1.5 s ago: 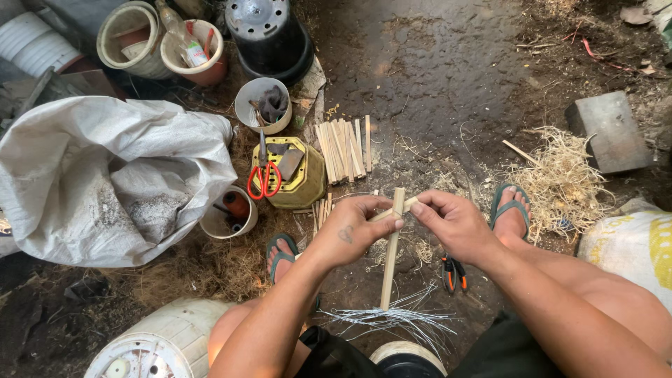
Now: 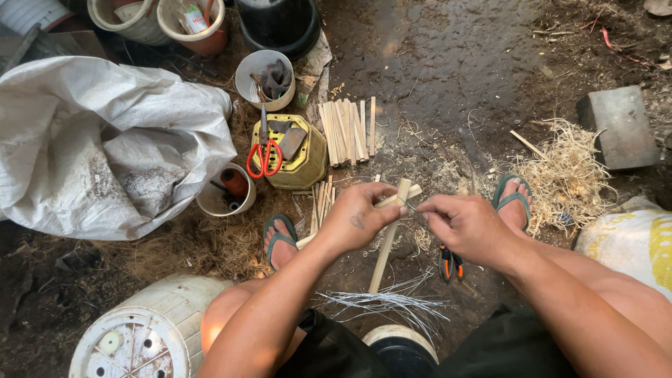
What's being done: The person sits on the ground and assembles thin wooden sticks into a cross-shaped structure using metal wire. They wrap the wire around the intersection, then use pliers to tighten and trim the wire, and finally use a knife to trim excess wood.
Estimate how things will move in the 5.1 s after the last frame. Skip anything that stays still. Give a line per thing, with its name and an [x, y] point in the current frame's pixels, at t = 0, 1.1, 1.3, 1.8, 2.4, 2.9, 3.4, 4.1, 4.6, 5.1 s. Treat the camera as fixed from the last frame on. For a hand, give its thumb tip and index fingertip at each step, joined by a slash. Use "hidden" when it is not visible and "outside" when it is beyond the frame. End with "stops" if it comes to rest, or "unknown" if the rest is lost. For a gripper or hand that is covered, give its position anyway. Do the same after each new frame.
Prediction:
crossed wooden sticks: [394, 220] [417, 259] [417, 252] [396, 220] [398, 207] [393, 210] [392, 212] [392, 212] [406, 227] [416, 233]
thin metal wire piece: [408, 207] [423, 237] [420, 233] [400, 209] [399, 195] [396, 199] [397, 201] [391, 192] [411, 201] [422, 208]
left hand: [404, 212]/[399, 196] [432, 272]/[432, 254] [425, 261]/[421, 247] [406, 212]/[401, 196] [401, 193]/[393, 187] [398, 197]/[387, 190] [398, 202]/[389, 191] [395, 197]/[391, 190] [407, 213]/[406, 210] [419, 229]/[419, 213]
right hand: [426, 216]/[419, 210] [423, 222]/[420, 218] [415, 216]/[411, 217] [406, 217]/[400, 218] [394, 223]/[396, 205] [392, 231]/[395, 215] [388, 229]/[392, 216] [407, 227]/[410, 222] [431, 191]/[432, 190] [436, 188]/[442, 188]

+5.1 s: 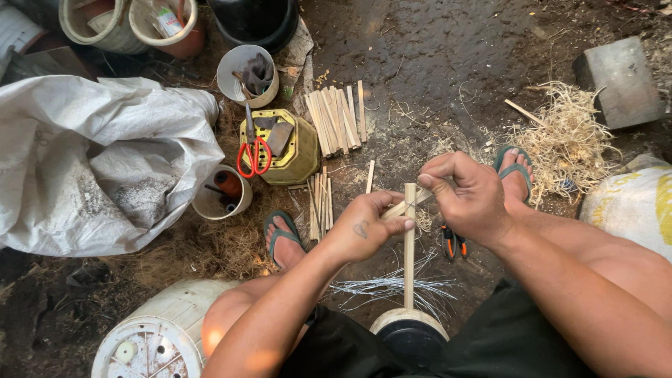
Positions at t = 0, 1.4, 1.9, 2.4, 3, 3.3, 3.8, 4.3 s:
crossed wooden sticks: [410, 226] [403, 216] [409, 237] [413, 254] [407, 227] [407, 214] [404, 198] [398, 189]
thin metal wire piece: [414, 200] [402, 196] [409, 220] [410, 230] [401, 205] [403, 196] hidden hidden
left hand: [412, 222]/[412, 205] [404, 208]/[402, 179] [409, 239]/[408, 220] [407, 251]/[416, 231] [404, 219]/[397, 198] [408, 208]/[402, 192] [402, 215]/[393, 184] [397, 201]/[387, 173]
right hand: [425, 179]/[431, 179] [411, 202]/[417, 188] [419, 212]/[408, 210] [429, 217]/[415, 214] [413, 209]/[399, 211] [417, 207]/[412, 200] [407, 210]/[416, 211] [404, 198]/[411, 200]

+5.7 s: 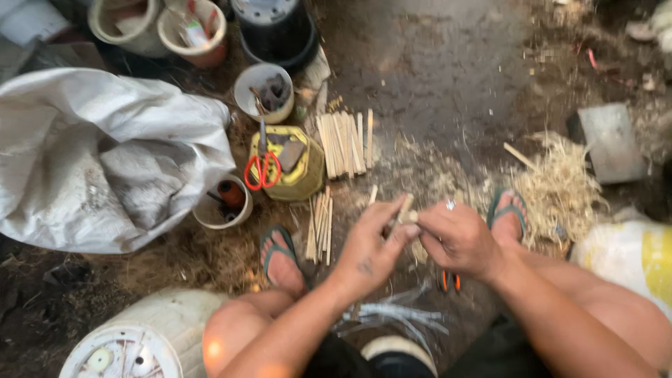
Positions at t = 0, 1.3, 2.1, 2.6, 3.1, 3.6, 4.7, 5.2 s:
crossed wooden sticks: [405, 213] [349, 169] [341, 182] [347, 179] [357, 189] [359, 159] [374, 170] [375, 170]
thin metal wire piece: hidden [350, 160] [339, 168] hidden hidden hidden [383, 179] [381, 178]
gray metal pliers: hidden hidden hidden [545, 155] [458, 186] [420, 211] [408, 195] [404, 194]
left hand: [413, 228]/[406, 194] [342, 159]/[343, 157] [334, 168]/[336, 167] [338, 176]/[344, 163] [347, 175]/[355, 170] [356, 177]/[361, 148] [371, 178]/[374, 155] [373, 180]/[377, 156]
right hand: [421, 229]/[413, 218] [435, 258]/[457, 251] [436, 258]/[447, 264] [510, 179]/[524, 168] [464, 223]/[434, 161] [435, 244]/[417, 190] [433, 222]/[413, 177] [430, 214]/[410, 177]

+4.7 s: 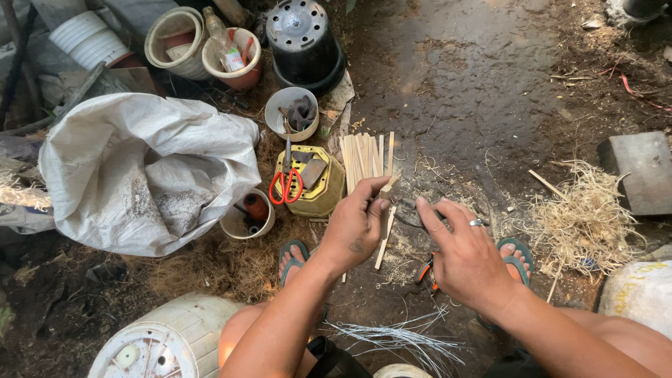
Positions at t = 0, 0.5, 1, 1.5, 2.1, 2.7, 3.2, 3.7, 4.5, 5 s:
crossed wooden sticks: [386, 192] [387, 193] [388, 192] [387, 193] [385, 192] [409, 224] [401, 204] [404, 213] [411, 211] [392, 208]
gray metal pliers: [418, 217] [414, 216] [412, 215] [411, 216] [409, 216] [431, 223] [436, 212] [437, 222] [433, 223] [479, 204]
left hand: [383, 200]/[387, 178] [385, 202]/[389, 180] [385, 202]/[390, 180] [385, 204]/[388, 180] [381, 205]/[390, 176] [392, 228]/[419, 195] [400, 218]/[407, 188] [403, 231]/[423, 206] [404, 224]/[411, 198] [389, 212]/[392, 186]
right hand: [443, 246]/[422, 201] [440, 238]/[419, 200] [442, 240]/[419, 202] [442, 238]/[416, 204] [441, 237]/[414, 202] [426, 218]/[417, 228] [421, 224]/[416, 219] [429, 224]/[420, 232] [418, 231]/[420, 219] [454, 218]/[451, 197]

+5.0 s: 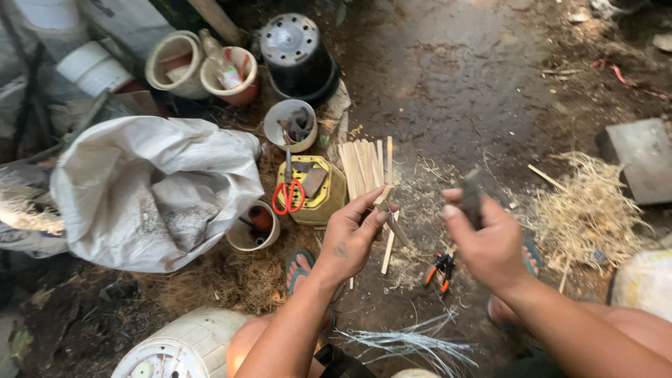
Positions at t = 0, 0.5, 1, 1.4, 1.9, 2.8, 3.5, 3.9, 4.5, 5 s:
crossed wooden sticks: [386, 210] [380, 208] [386, 216] [389, 219] [386, 222] [379, 216] [378, 226] [367, 215] [386, 229] [387, 230]
thin metal wire piece: hidden [382, 211] [390, 221] [391, 225] [389, 227] hidden hidden hidden [390, 233] [391, 234]
gray metal pliers: [471, 202] [419, 266] [415, 259] [415, 260] [419, 263] [407, 231] [412, 240] [420, 263] [421, 276] [420, 276]
left hand: [384, 215]/[386, 189] [376, 218]/[386, 194] [382, 226]/[394, 202] [383, 231]/[398, 204] [384, 237]/[396, 206] [386, 220]/[391, 207] [386, 236]/[381, 206] [369, 223]/[379, 204] [385, 240]/[398, 222] [384, 241]/[398, 223]
right hand: [447, 217]/[443, 196] [432, 291]/[412, 290] [431, 286]/[418, 291] [434, 286]/[421, 291] [431, 289]/[409, 285] [432, 249]/[432, 240] [436, 248]/[432, 242] [427, 285]/[405, 274] [440, 309]/[400, 296] [444, 312]/[396, 293]

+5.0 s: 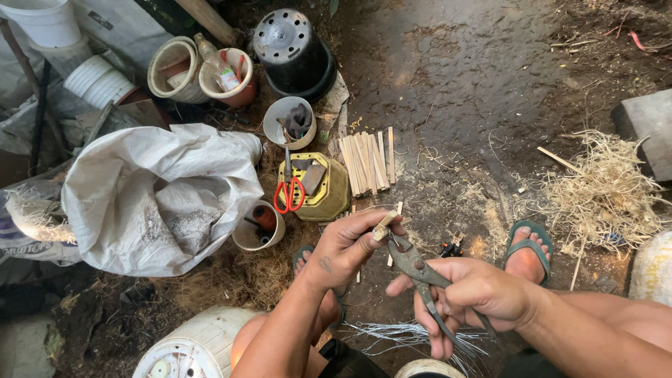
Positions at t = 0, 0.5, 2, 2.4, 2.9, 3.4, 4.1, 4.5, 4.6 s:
crossed wooden sticks: [383, 226] [381, 227] [376, 220] [377, 208] [376, 221] [378, 227] [383, 229] [380, 216] [378, 217]
gray metal pliers: [420, 272] [416, 271] [403, 231] [399, 225] [410, 272] [409, 268] [415, 270] [407, 240] [404, 236]
left hand: [379, 238]/[396, 218] [387, 249]/[394, 221] [386, 211]/[386, 228] [383, 209]/[384, 214] [375, 239]/[386, 214] [377, 241]/[391, 222] [388, 244]/[393, 226] [387, 225]/[390, 222] [384, 218]/[386, 228]
right hand: [444, 309]/[396, 290] [427, 305]/[418, 298] [427, 240]/[429, 237] [429, 242]/[424, 231] [429, 306]/[393, 288] [430, 306]/[394, 287] [425, 300]/[416, 294] [431, 261]/[427, 250] [429, 251]/[428, 243]

